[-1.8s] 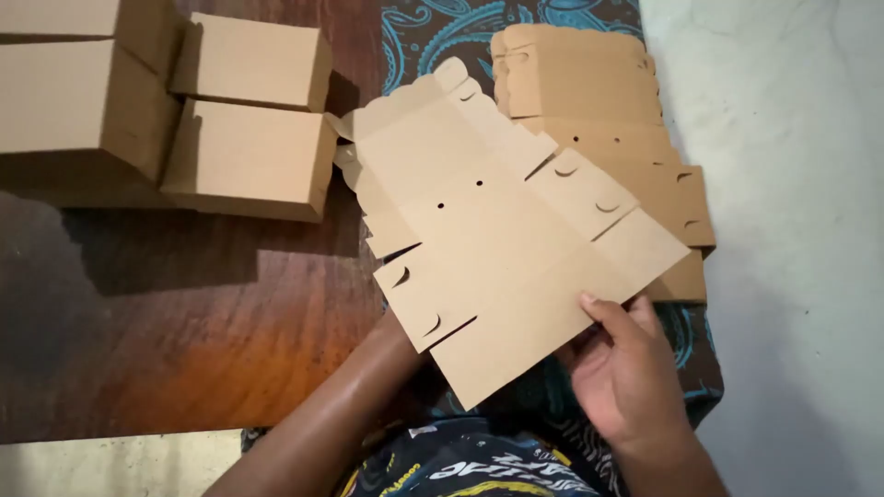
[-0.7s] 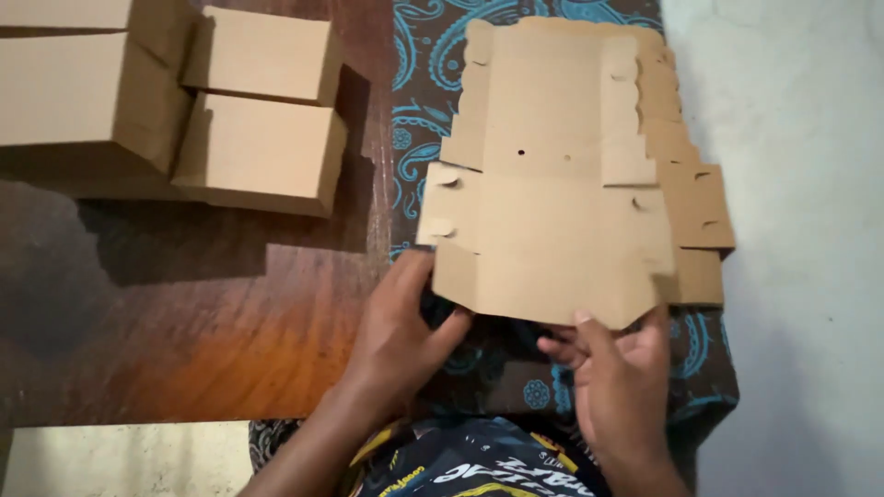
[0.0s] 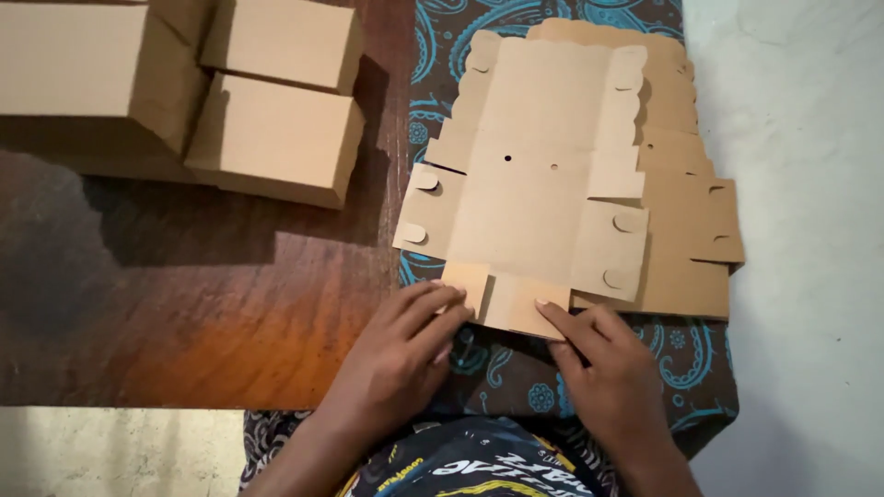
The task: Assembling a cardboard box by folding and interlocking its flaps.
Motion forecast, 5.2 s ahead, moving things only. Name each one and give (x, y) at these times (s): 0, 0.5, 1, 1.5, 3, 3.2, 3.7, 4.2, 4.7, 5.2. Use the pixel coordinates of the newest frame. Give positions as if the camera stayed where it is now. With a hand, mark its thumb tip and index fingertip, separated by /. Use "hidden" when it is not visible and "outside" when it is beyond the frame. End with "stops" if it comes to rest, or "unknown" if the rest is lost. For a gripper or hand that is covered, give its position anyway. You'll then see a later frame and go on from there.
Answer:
brown cardboard box blank: (532, 186) (509, 198) (521, 206) (521, 211) (523, 214) (524, 212) (523, 212) (520, 216) (521, 218) (511, 215)
left hand: (444, 339)/(468, 310) (448, 324)/(456, 319) (456, 328)/(463, 326) (453, 328)/(463, 329) (461, 329)/(465, 326) (463, 328)/(466, 320) (464, 343)/(489, 325) (479, 323)/(486, 324) (467, 300)/(475, 287) (461, 327)/(472, 278)
right hand: (554, 341)/(543, 302) (548, 345)/(543, 316) (563, 342)/(556, 336) (561, 344)/(559, 341) (552, 344)/(554, 351) (554, 345)/(552, 345) (535, 356)/(510, 326) (534, 345)/(531, 312) (540, 317)/(549, 282) (549, 337)/(537, 297)

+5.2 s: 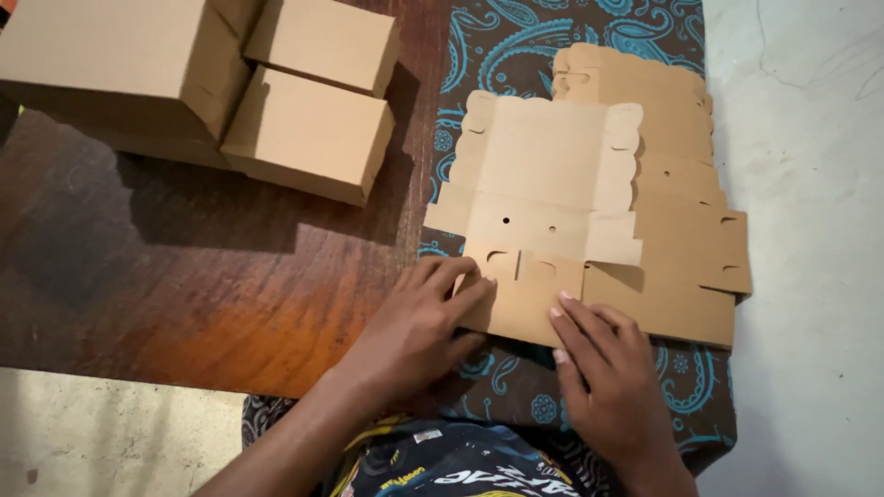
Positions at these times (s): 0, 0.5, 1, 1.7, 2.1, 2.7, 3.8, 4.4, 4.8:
brown cardboard box blank: (532, 228) (540, 253) (540, 272) (548, 281) (550, 281) (547, 271) (547, 270) (540, 260) (539, 262)
left hand: (474, 333)/(489, 286) (485, 338)/(507, 318) (491, 362)/(518, 351) (490, 369)/(509, 356) (489, 360)/(506, 339) (500, 354)/(505, 336) (493, 338)/(488, 329) (493, 333)/(502, 335) (497, 290)/(463, 290)
right hand: (559, 350)/(551, 309) (589, 356)/(587, 338) (562, 391)/(532, 359) (542, 392)/(551, 365) (555, 379)/(561, 358) (555, 368)/(562, 343) (550, 370)/(553, 347) (555, 354)/(549, 328) (588, 299)/(604, 281)

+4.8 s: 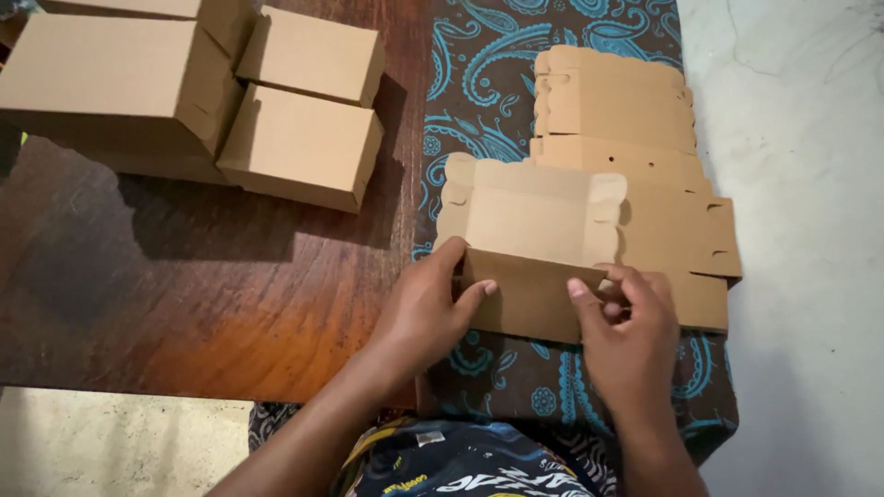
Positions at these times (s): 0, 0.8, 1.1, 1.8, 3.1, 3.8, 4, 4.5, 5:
brown cardboard box blank: (528, 255) (523, 258) (525, 264) (522, 260) (522, 276) (531, 277) (549, 272) (529, 278) (528, 289)
left hand: (489, 284)/(455, 286) (495, 286)/(468, 270) (484, 283)/(473, 245) (460, 280)/(491, 260) (495, 341)/(492, 264) (474, 292)/(472, 257) (485, 302)/(488, 289) (487, 341)/(508, 339) (488, 368)/(510, 356)
right hand: (577, 288)/(592, 270) (575, 278)/(578, 257) (575, 281)/(578, 256) (547, 294)/(551, 269) (637, 338)/(623, 318) (649, 328)/(640, 315) (638, 329)/(684, 288) (591, 377)/(585, 313) (565, 386)/(547, 345)

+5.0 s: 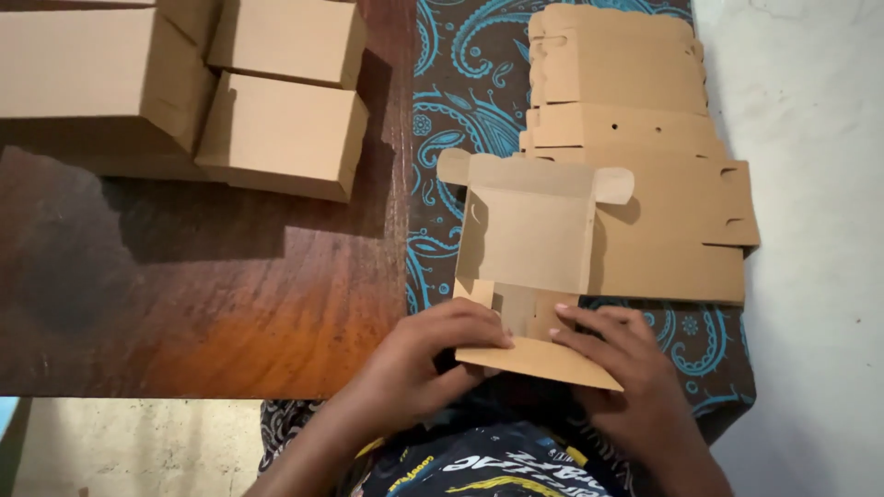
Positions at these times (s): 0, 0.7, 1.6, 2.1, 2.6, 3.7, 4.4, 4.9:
brown cardboard box blank: (528, 273) (534, 270) (532, 269) (524, 263) (522, 265) (525, 264) (523, 269) (522, 300)
left hand: (488, 359)/(510, 346) (471, 368)/(510, 352) (478, 356)/(511, 341) (477, 344)/(484, 335) (467, 293)/(471, 273) (460, 277)/(476, 244) (490, 331)/(483, 271) (456, 334)/(498, 315)
right hand: (572, 370)/(551, 329) (621, 414)/(582, 348) (593, 381)/(572, 345) (574, 360)/(563, 335) (572, 296)/(573, 266) (555, 293)/(571, 264) (589, 341)/(554, 288) (552, 360)/(539, 327)

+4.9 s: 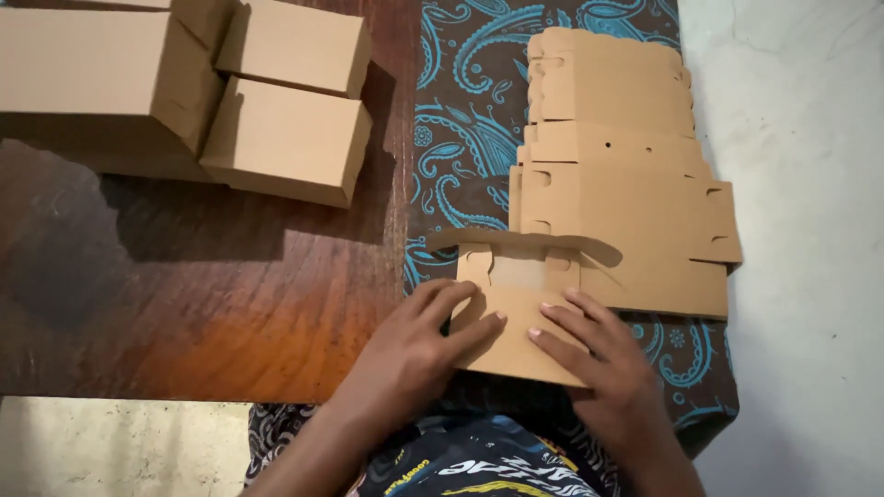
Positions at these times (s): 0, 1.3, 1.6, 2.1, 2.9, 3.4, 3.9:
brown cardboard box blank: (518, 306) (520, 305) (513, 307) (520, 307) (517, 320) (519, 325) (515, 328)
left hand: (453, 339)/(495, 320) (485, 341)/(504, 225) (497, 351)/(500, 256) (500, 351)/(496, 253) (515, 331)/(481, 263) (513, 329)/(492, 277) (509, 326)/(493, 294)
right hand: (546, 366)/(534, 333) (552, 293)/(624, 228) (570, 259)/(563, 243) (578, 249)/(576, 217) (565, 286)/(564, 260) (572, 303)/(573, 279) (537, 291)/(552, 266)

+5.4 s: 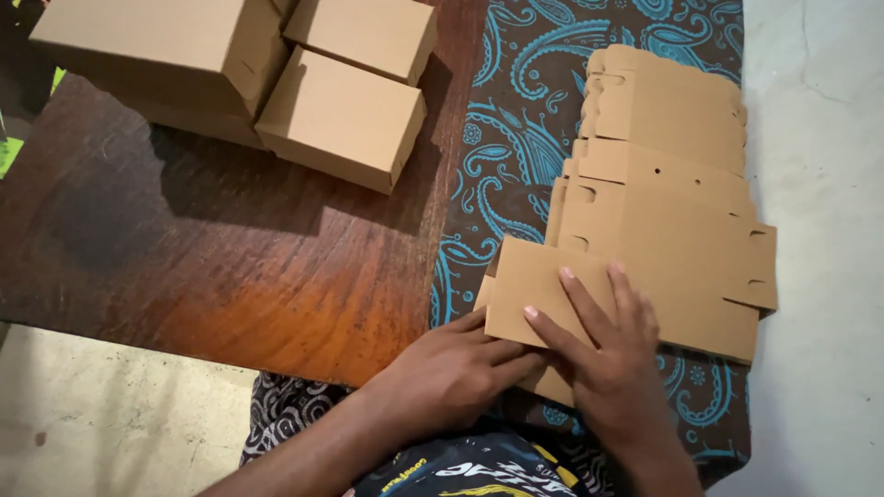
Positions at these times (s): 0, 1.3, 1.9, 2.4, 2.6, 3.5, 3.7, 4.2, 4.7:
brown cardboard box blank: (546, 315) (542, 324) (543, 325) (532, 322) (537, 326) (569, 295) (592, 277) (573, 231) (570, 230)
left hand: (512, 387)/(552, 351) (521, 342)/(529, 270) (533, 352)/(534, 273) (527, 362)/(495, 261) (525, 371)/(494, 262) (515, 380)/(496, 369) (522, 380)/(510, 385) (496, 361)/(525, 330) (491, 335)/(483, 321)
right hand: (553, 347)/(531, 313) (536, 354)/(556, 288) (536, 349)/(546, 285) (531, 351)/(566, 284) (549, 358)/(555, 293) (619, 264)/(661, 231) (663, 215)/(724, 176) (692, 224)/(804, 131) (571, 341)/(572, 288)

